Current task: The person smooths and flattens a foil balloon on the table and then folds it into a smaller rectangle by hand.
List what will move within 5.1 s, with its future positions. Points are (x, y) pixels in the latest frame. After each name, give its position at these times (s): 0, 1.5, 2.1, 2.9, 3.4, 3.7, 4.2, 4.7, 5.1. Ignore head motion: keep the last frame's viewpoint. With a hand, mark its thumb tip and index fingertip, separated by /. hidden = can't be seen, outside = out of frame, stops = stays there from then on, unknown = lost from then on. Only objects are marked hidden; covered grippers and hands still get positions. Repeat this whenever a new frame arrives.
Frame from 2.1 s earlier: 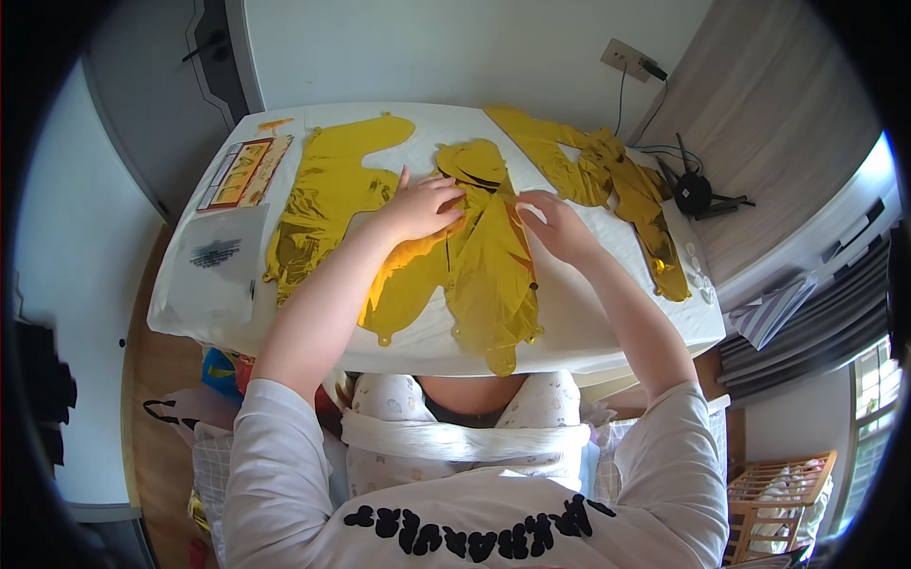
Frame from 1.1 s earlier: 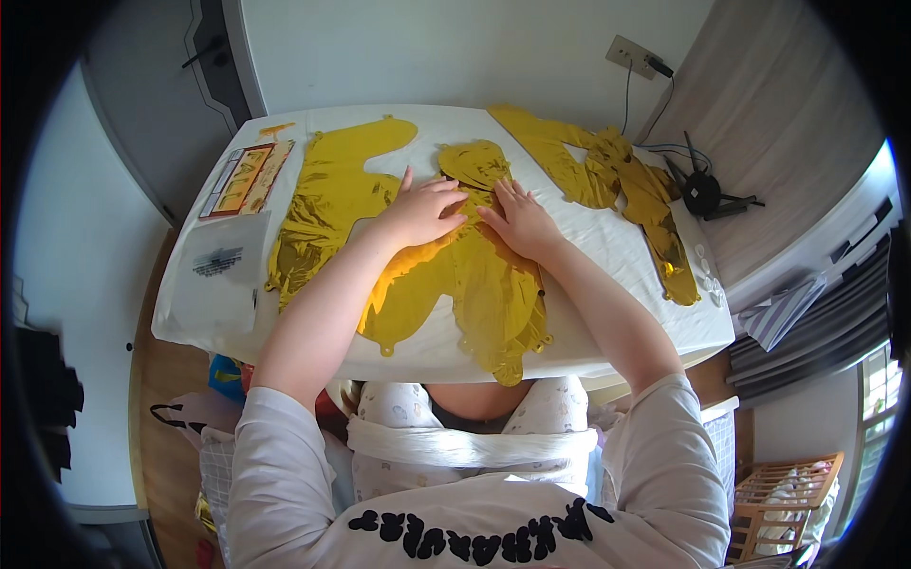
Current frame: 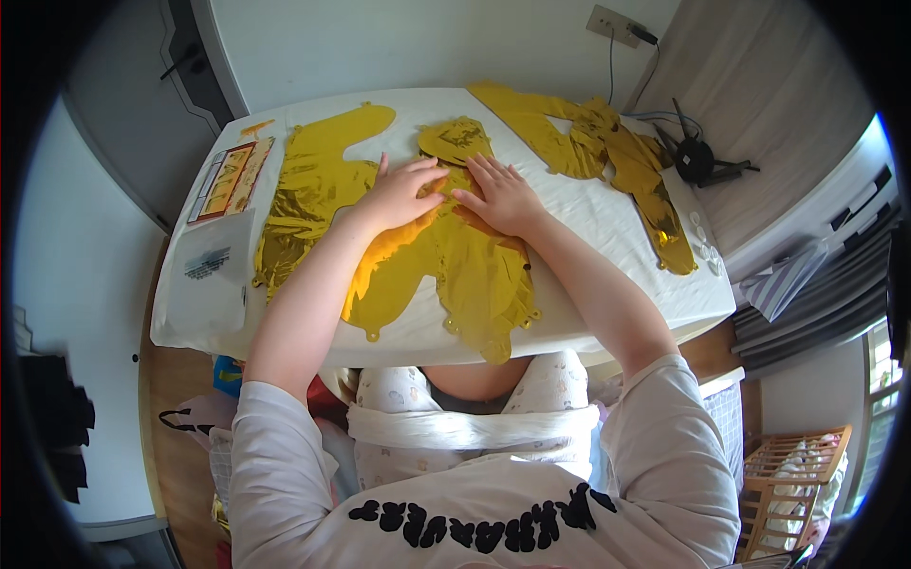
gold foil letter balloon: (457, 242) (447, 219) (455, 251) (459, 247) (454, 222) (455, 227) (449, 227) stops
left hand: (442, 196)/(444, 171) (489, 261)/(503, 240) (457, 236)/(457, 185) (458, 231)/(470, 206) (512, 289)/(531, 265) (509, 293)/(531, 261) (510, 283)/(527, 255) (512, 286)/(534, 255) (509, 293)/(536, 260)

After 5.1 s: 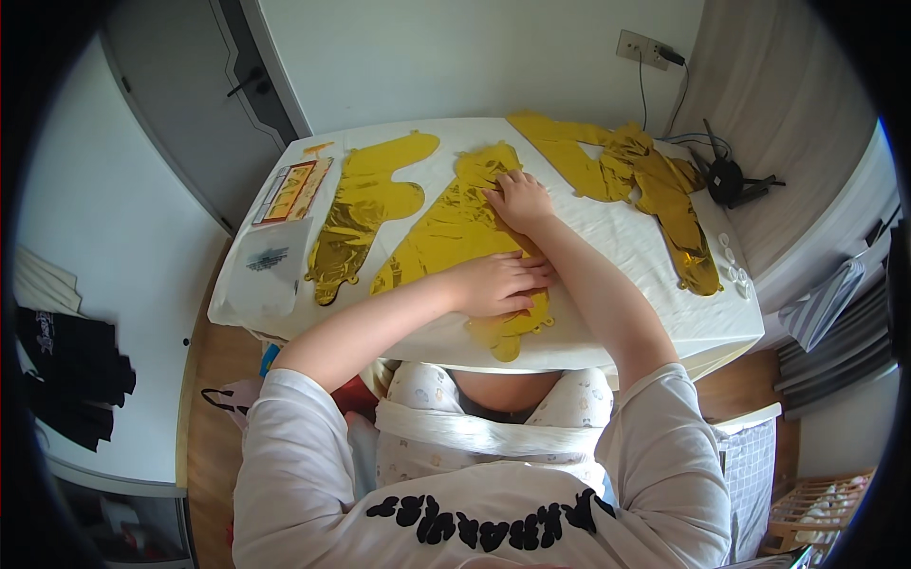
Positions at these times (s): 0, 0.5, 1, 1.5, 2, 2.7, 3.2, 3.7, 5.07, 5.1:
gold foil letter balloon: (478, 242) (479, 242) (478, 244) (477, 254) (475, 255) (499, 239) (499, 250) (501, 253) stops
left hand: (530, 305)/(557, 276) (532, 313)/(558, 277) (534, 322)/(559, 274) (414, 263)/(401, 242) (400, 283)/(390, 259) (529, 250)/(521, 216) (471, 205)/(473, 188) (471, 242)/(469, 208) (483, 260)/(482, 221) (482, 261)/(481, 221)

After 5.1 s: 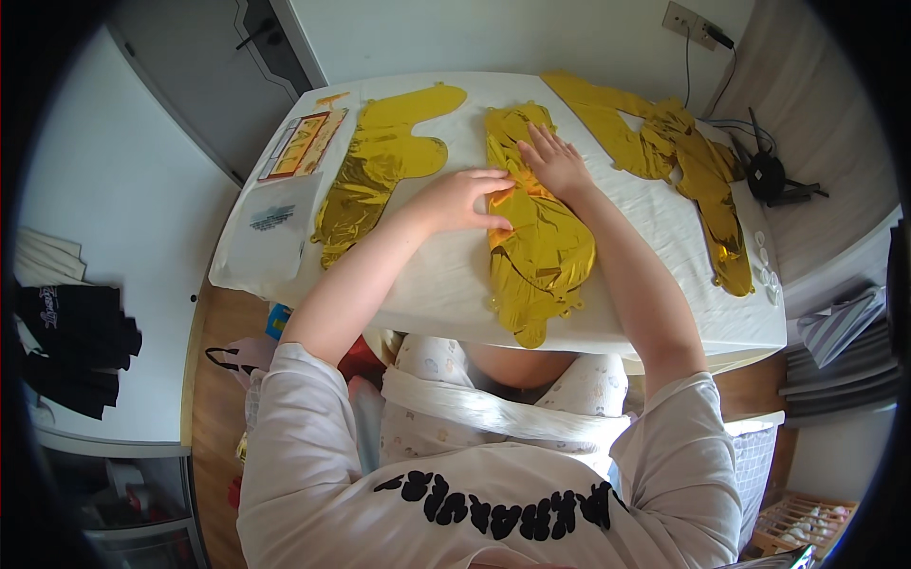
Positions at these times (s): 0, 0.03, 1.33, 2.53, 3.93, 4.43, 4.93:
right hand: (518, 147)/(532, 123) (518, 145)/(532, 122) (578, 224)/(577, 202) (569, 224)/(564, 206) (516, 271)/(501, 261) (510, 280)/(499, 266) (509, 289)/(498, 273)

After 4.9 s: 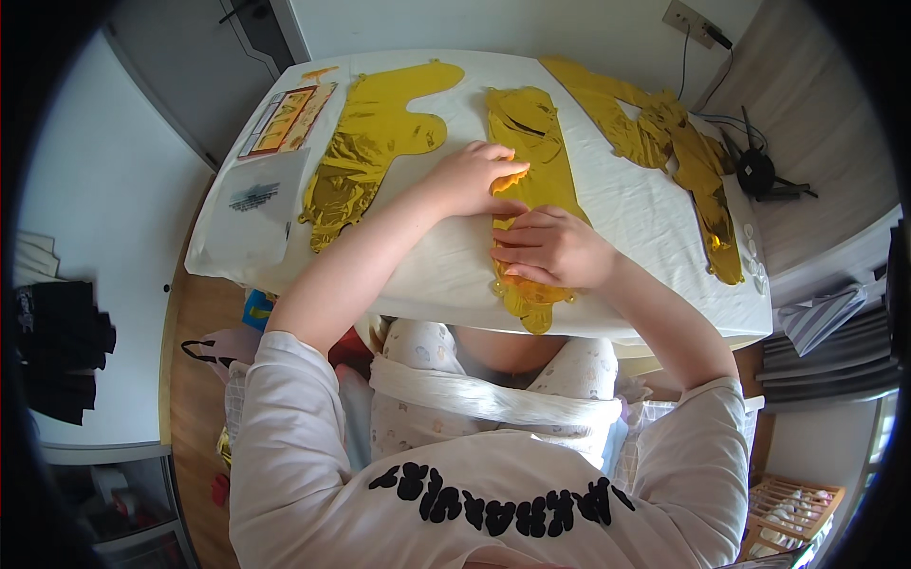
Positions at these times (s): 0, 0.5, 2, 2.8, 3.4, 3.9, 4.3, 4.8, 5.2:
left hand: (519, 211)/(524, 167) (520, 209)/(525, 144) (499, 218)/(525, 159) (503, 200)/(515, 148) (492, 158)/(486, 130) (485, 161)/(487, 126) (488, 160)/(477, 122) (488, 163)/(476, 123) (491, 162)/(483, 123)
right hand: (513, 272)/(502, 256) (511, 275)/(499, 255) (514, 285)/(494, 261) (523, 252)/(492, 242) (508, 254)/(484, 242) (503, 259)/(479, 243) (504, 258)/(480, 243) (506, 259)/(483, 244) (507, 258)/(487, 246)

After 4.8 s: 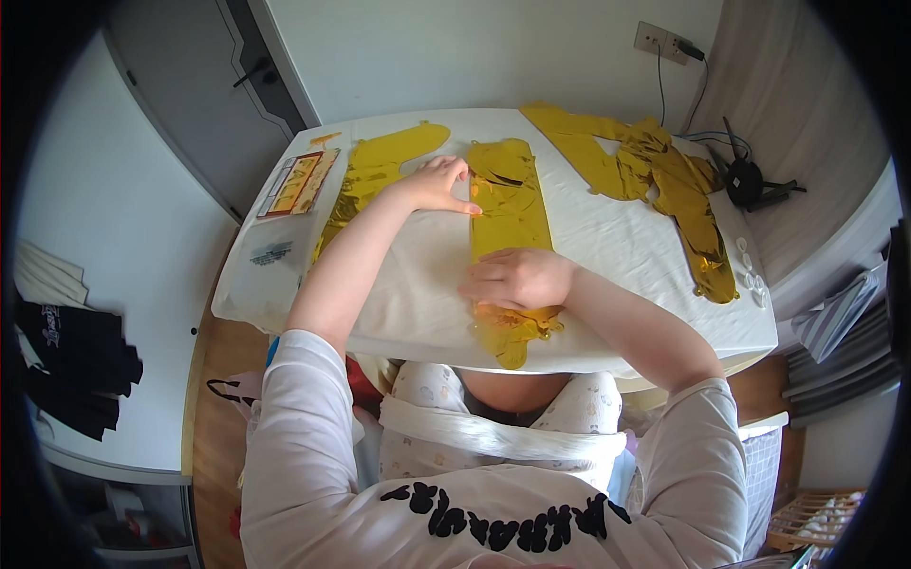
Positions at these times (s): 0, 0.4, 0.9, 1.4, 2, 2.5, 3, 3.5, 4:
left hand: (474, 215)/(462, 178) (475, 215)/(465, 179) (476, 251)/(482, 207) (483, 259)/(481, 212) (490, 264)/(492, 209) (491, 273)/(492, 210) (489, 276)/(496, 222) stops
right hand: (488, 302)/(464, 291) (490, 301)/(469, 292) (497, 296)/(485, 290) (508, 298)/(486, 298) (553, 269)/(567, 252) (551, 262)/(573, 257) (541, 262)/(565, 258) (556, 265)/(572, 249) (525, 279)/(517, 257)

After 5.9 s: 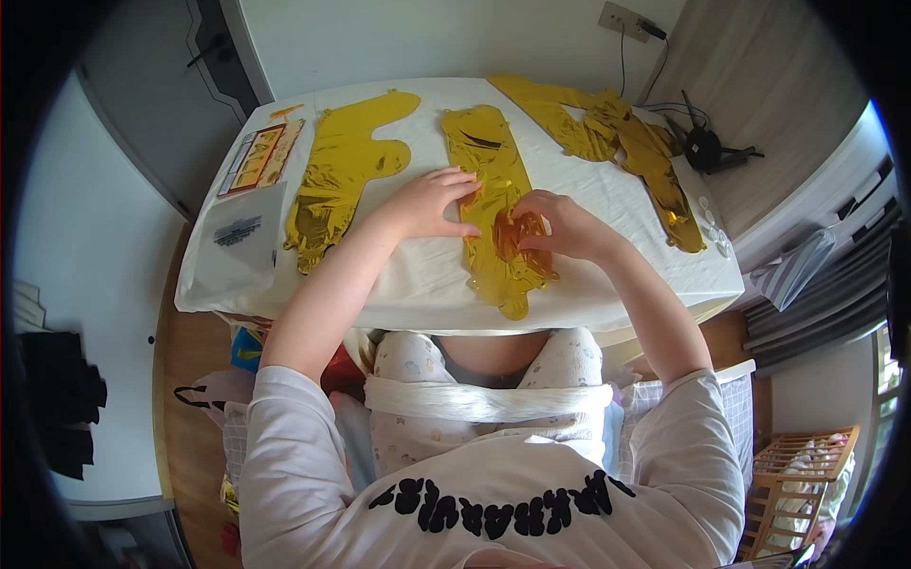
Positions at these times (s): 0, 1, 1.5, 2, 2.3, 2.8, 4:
gold foil letter balloon: (495, 211) (494, 210) (494, 210) (493, 211) (505, 231) (509, 239) (508, 239)
left hand: (473, 236)/(476, 183) (471, 235)/(472, 183) (473, 234)/(476, 182) (474, 235)/(476, 182) (484, 259)/(491, 200) (472, 319)/(499, 240) (467, 311)/(479, 290)
right hand: (525, 246)/(516, 217) (514, 253)/(508, 194) (504, 224)/(501, 184) (501, 226)/(497, 185) (512, 254)/(510, 207) unknown

